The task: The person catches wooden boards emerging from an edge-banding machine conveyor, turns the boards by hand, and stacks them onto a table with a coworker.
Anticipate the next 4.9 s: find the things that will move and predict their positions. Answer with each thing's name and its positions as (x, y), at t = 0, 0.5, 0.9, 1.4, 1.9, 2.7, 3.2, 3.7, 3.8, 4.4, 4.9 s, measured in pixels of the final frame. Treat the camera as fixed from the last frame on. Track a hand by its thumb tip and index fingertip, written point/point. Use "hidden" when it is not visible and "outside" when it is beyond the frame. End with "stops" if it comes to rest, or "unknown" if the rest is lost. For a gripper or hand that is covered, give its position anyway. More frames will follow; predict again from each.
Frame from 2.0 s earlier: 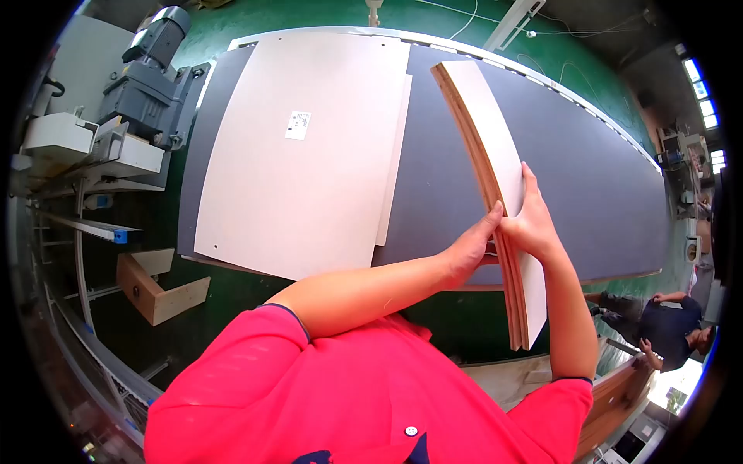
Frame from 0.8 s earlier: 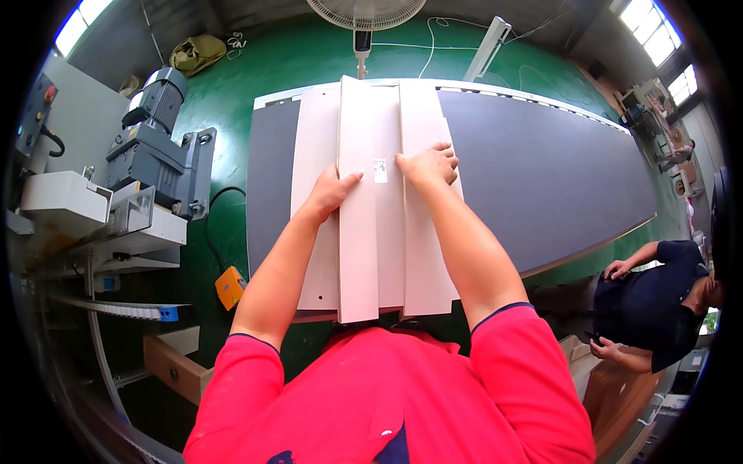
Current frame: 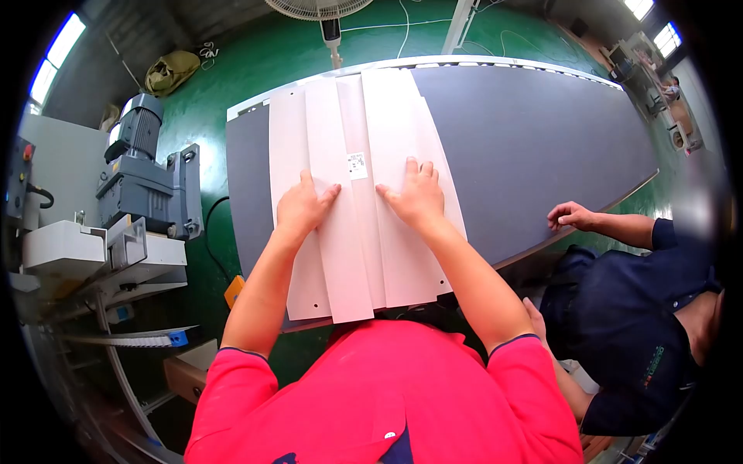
long narrow pale wooden board: (333, 195) (335, 220) (335, 220) (335, 220) (335, 220) (335, 220) (335, 220) hidden hidden hidden hidden
long narrow pale wooden boards: (398, 183) (377, 204) (377, 204) (377, 204) (377, 204) (377, 204) (377, 204) hidden hidden hidden hidden
left hand: (338, 187)/(309, 185) (283, 207)/(259, 201) (288, 239)/(277, 233) (273, 287)/(273, 275) (263, 306)/(268, 298) (263, 330)/(272, 330) (257, 330)/(266, 329) (238, 362)/(243, 358) (229, 369)/(234, 365) (184, 398)/(187, 393) (208, 429)/(211, 425)
right hand: (382, 188)/(415, 161) (417, 229)/(436, 202) (368, 231)/(367, 226) (288, 203)/(281, 202) (451, 332)/(435, 325) (371, 359)/(362, 357) (354, 356)/(348, 352) (218, 346)/(215, 338) (216, 352)/(215, 345) (159, 369)/(160, 366) (152, 353)/(151, 342)

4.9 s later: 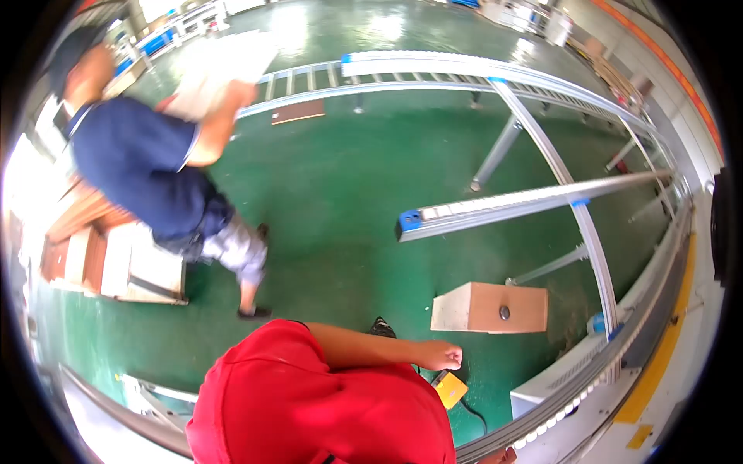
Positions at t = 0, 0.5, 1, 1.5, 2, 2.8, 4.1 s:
left hand: (458, 368)/(456, 365) (401, 375)/(399, 372) (385, 342)/(384, 342) (324, 306)/(321, 306) (362, 333)/(361, 333) (429, 349)/(439, 354) unknown
right hand: (505, 445)/(506, 448) outside outside outside outside stops

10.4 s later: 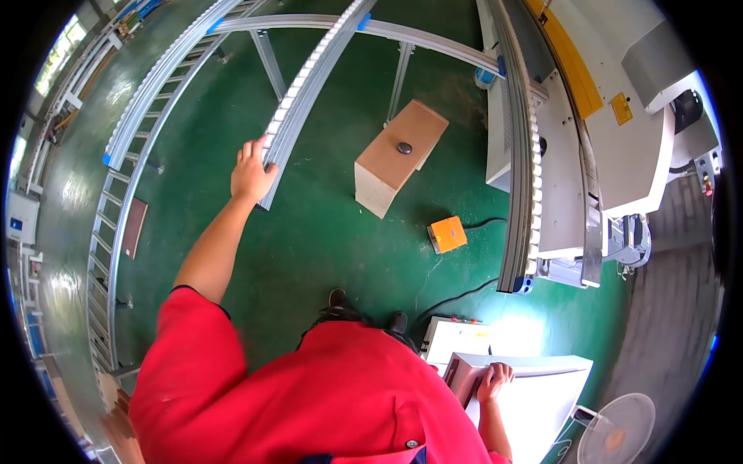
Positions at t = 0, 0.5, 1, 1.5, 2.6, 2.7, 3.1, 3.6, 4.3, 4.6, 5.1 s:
left hand: (271, 165)/(265, 138) (272, 165)/(265, 139) (269, 165)/(258, 150) stops

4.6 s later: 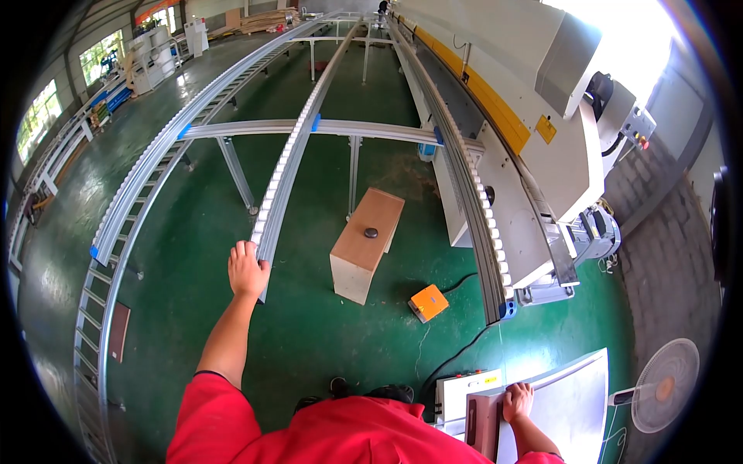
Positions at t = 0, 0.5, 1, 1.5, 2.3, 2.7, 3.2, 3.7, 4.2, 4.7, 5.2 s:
left hand: (260, 261)/(254, 248) (260, 262)/(253, 248) (260, 262)/(253, 248) (260, 261)/(253, 247) (260, 261)/(253, 248) (261, 261)/(254, 248) (262, 260)/(256, 246) (260, 260)/(253, 241) (261, 259)/(251, 246) (264, 257)/(249, 237) (269, 286)/(248, 261)

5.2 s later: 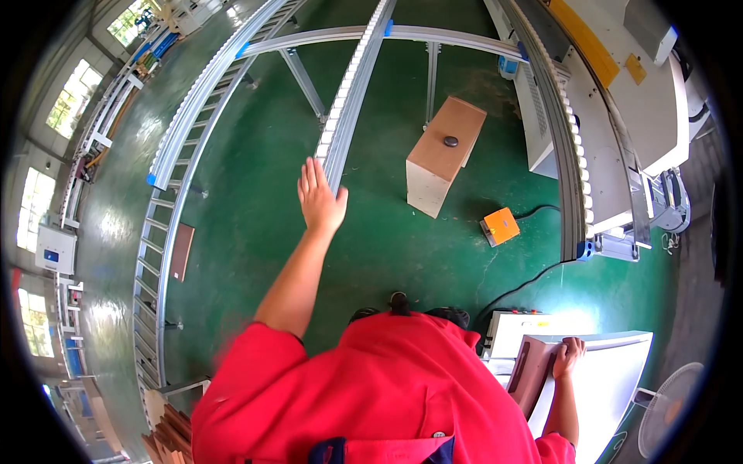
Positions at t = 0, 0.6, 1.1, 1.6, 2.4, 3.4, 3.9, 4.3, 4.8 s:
left hand: (339, 187)/(316, 160) (330, 230)/(302, 213) (335, 205)/(309, 184) (326, 183)/(315, 178) (335, 194)/(319, 177) (342, 333)/(346, 335) (336, 304)/(338, 304) (292, 231)/(294, 236) (318, 141)/(307, 143)
right hand: (566, 347)/(566, 345) (565, 346)/(565, 345) (566, 347)/(565, 344) (566, 347)/(567, 343) (567, 348)/(568, 346) (588, 245)/(589, 246) (578, 255)/(589, 251) (587, 250)/(591, 251) (585, 216)/(596, 207)

